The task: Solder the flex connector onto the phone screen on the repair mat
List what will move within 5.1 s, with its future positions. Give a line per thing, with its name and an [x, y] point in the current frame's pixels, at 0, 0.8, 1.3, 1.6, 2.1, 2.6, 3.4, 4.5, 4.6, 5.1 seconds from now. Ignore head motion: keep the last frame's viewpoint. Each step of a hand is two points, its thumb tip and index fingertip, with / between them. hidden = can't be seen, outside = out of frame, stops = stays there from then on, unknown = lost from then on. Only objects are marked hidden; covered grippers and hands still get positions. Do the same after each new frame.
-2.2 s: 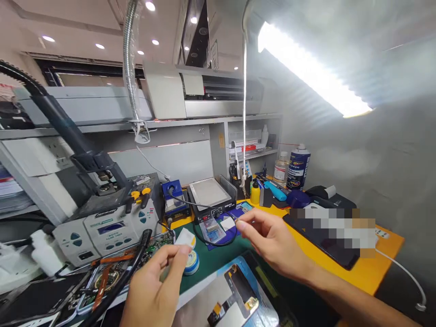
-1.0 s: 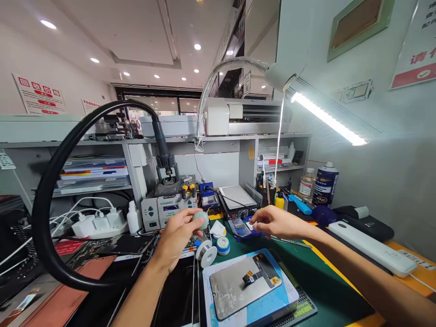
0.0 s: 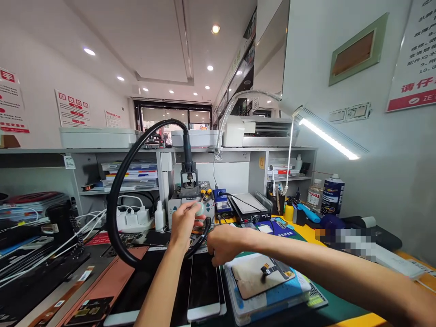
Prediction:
small mint-green spool: [200, 208] [203, 220] [209, 247] [209, 250] hidden hidden hidden hidden hidden hidden
left hand: [199, 201]/[198, 202] [207, 215]/[206, 215] [213, 244]/[209, 244] [209, 249]/[205, 250] [252, 236]/[247, 233] [247, 236]/[244, 244] [244, 240]/[240, 249] [249, 239]/[243, 250] [249, 238]/[243, 249] [246, 238]/[240, 251]
right hand: [211, 259]/[207, 250] [236, 243]/[235, 238] [246, 232]/[247, 239] [247, 234]/[249, 240] [248, 231]/[251, 238] [251, 233]/[255, 236] [254, 235]/[257, 239] [251, 233]/[256, 238] [251, 232]/[256, 237] [253, 230]/[259, 236]

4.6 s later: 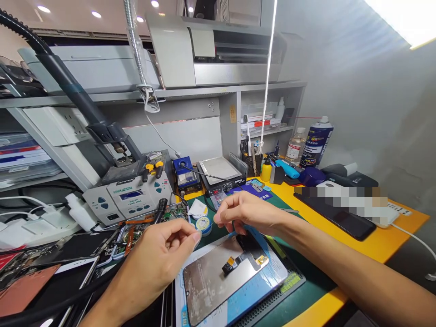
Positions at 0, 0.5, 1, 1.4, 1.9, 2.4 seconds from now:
grey soldering iron: [208, 175] [208, 175] [208, 175] [208, 175] [208, 175] [187, 167]
left hand: [203, 234]/[198, 246] [200, 234]/[194, 248] [200, 232]/[194, 246] [199, 242]/[194, 260] [189, 227]/[186, 239] [178, 215]/[175, 226]
right hand: [212, 218]/[218, 224] [214, 215]/[222, 222] [223, 223]/[227, 227] [238, 268]/[233, 265] [213, 212]/[213, 214] [156, 167]/[157, 162]

